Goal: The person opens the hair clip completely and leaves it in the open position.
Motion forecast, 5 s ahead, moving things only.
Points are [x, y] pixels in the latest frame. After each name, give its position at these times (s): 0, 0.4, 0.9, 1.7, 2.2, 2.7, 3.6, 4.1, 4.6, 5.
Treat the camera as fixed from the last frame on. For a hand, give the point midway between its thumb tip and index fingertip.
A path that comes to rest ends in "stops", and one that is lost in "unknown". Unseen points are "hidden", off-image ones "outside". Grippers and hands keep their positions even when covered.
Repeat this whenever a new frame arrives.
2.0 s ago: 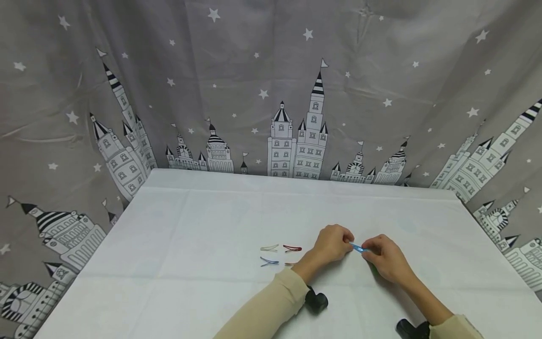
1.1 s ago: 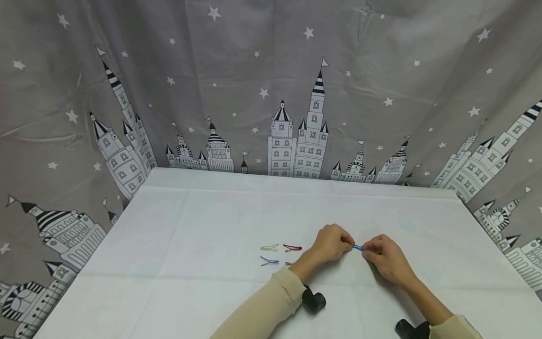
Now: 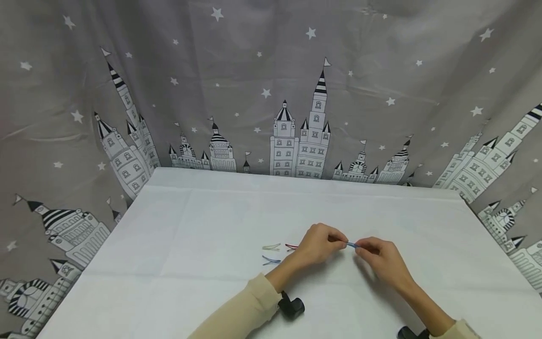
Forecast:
blue snap hair clip: [352, 245] [338, 250] [325, 262] [328, 266] [329, 270] [327, 268] [325, 256] [323, 249] stops
left hand: [336, 242] [323, 250] [312, 263] [313, 268] [313, 270] [312, 268] [311, 256] [310, 249] stops
right hand: [344, 246] [330, 252] [318, 264] [319, 268] [320, 271] [319, 270] [322, 259] [320, 250] stops

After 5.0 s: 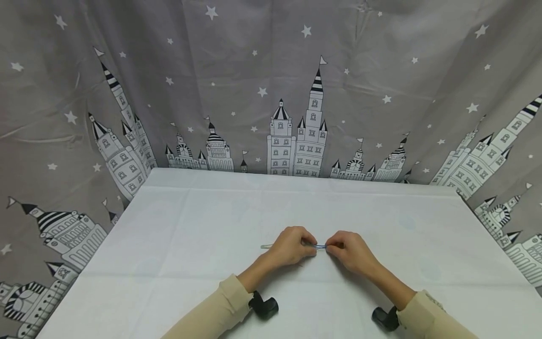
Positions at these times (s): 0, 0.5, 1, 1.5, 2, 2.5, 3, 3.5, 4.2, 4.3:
left hand: [306, 248] [304, 248] [304, 248] [304, 248] [304, 247] [305, 248] [306, 246] [311, 243] [347, 261] [353, 263]
right hand: [316, 247] [315, 247] [315, 247] [315, 247] [314, 247] [315, 247] [317, 246] [327, 244] [355, 252] [363, 255]

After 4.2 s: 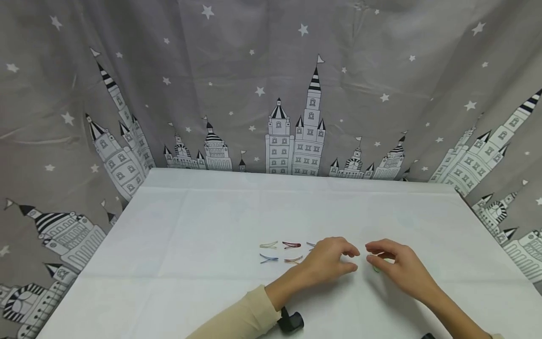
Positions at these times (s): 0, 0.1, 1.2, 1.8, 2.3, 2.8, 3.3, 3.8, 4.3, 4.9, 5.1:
green snap hair clip: [374, 266] [374, 266] [376, 262] [376, 262] [378, 264] [378, 265] [378, 266] [376, 266] [355, 265] [331, 265] [327, 266]
left hand: [346, 259] [352, 262] [361, 256] [362, 258] [360, 261] [359, 263] [359, 265] [358, 266] [337, 264] [314, 266] [312, 267]
right hand: [354, 251] [361, 253] [369, 265] [368, 266] [372, 266] [372, 268] [372, 269] [369, 268] [348, 266] [321, 268] [319, 269]

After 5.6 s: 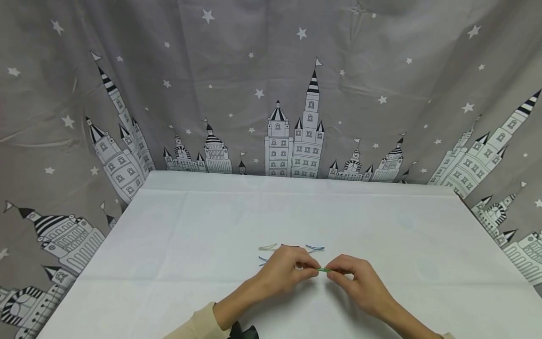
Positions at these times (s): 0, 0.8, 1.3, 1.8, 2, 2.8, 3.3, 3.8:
green snap hair clip: [324, 270] [324, 276] [323, 278] [318, 266] [317, 266] stops
left hand: [309, 271] [310, 279] [308, 278] [306, 269] [306, 267] [306, 263] stops
right hand: [314, 273] [315, 278] [315, 279] [311, 268] [312, 266] [313, 264] stops

